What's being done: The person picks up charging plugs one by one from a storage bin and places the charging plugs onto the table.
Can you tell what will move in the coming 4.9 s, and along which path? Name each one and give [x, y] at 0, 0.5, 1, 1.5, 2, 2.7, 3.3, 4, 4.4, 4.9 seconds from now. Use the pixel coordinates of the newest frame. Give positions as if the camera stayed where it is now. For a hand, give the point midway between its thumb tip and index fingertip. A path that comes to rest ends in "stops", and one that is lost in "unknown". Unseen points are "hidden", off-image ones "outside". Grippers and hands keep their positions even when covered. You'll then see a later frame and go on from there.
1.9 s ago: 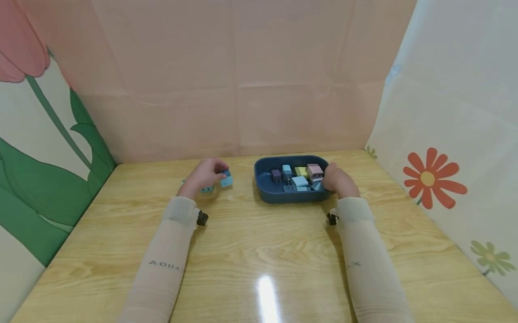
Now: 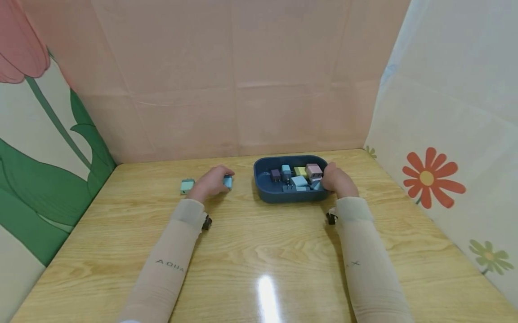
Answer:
left hand: [245, 181] [246, 180] [245, 180] [245, 179] [244, 180] [244, 177] [251, 171] [287, 178] [295, 178] [294, 179]

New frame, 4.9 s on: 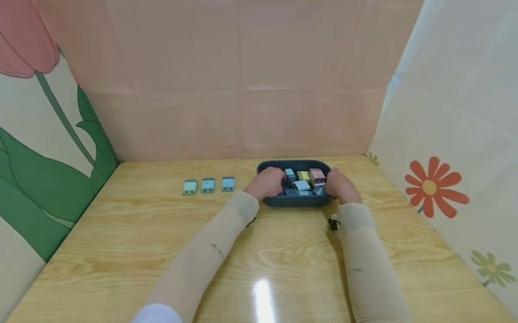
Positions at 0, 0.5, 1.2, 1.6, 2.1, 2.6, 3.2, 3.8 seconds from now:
dark purple charging plug: hidden hidden hidden [285, 184] [284, 184] [284, 184] [285, 183] [270, 163]
left hand: [296, 183] [296, 183] [297, 189] [299, 186] [298, 186] [299, 186] [300, 184] [286, 164]

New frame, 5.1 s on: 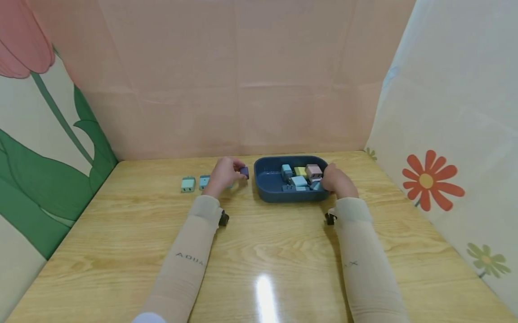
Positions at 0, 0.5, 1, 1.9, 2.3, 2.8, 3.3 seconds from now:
left hand: [259, 172] [259, 174] [259, 177] [260, 178] [260, 176] [262, 168] [279, 165]

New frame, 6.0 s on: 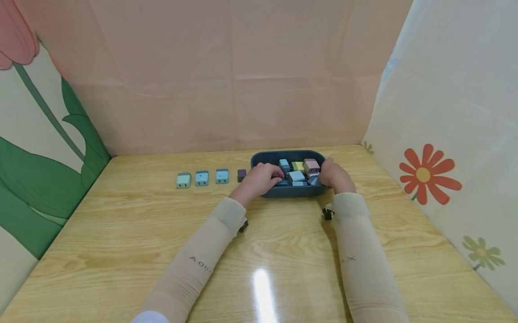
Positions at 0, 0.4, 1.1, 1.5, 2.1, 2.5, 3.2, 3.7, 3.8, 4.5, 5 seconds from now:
light blue charging plug: [283, 182] [283, 182] [282, 182] [284, 183] [283, 183] [283, 183] [282, 183] [281, 181] [281, 180] [280, 178] [279, 172]

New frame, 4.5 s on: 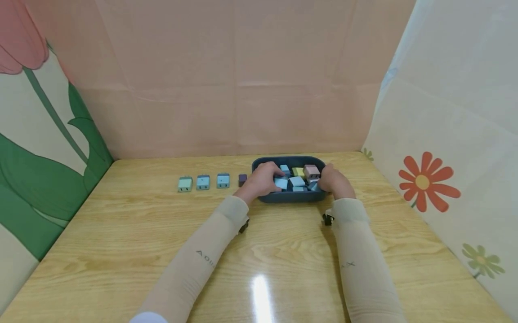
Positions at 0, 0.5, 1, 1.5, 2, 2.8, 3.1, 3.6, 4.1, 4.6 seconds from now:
light blue charging plug: [281, 183] [279, 177] [270, 177] [251, 175] [231, 180] [181, 186] [175, 190] [172, 194] [173, 198] [176, 200]
left hand: [297, 182] [296, 177] [287, 176] [268, 175] [247, 179] [196, 186] [192, 190] [188, 193] [189, 196] [193, 198]

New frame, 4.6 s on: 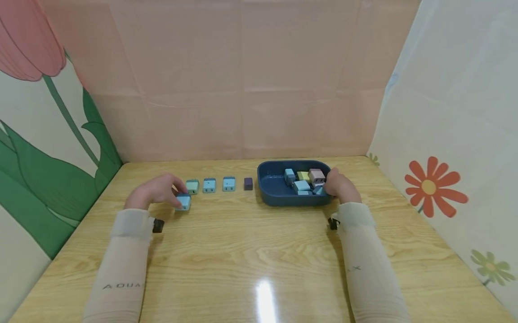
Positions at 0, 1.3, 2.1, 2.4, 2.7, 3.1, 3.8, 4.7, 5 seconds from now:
left hand: [199, 200] [203, 201] [204, 192] [210, 188] [223, 188] [259, 189] [314, 187] stops

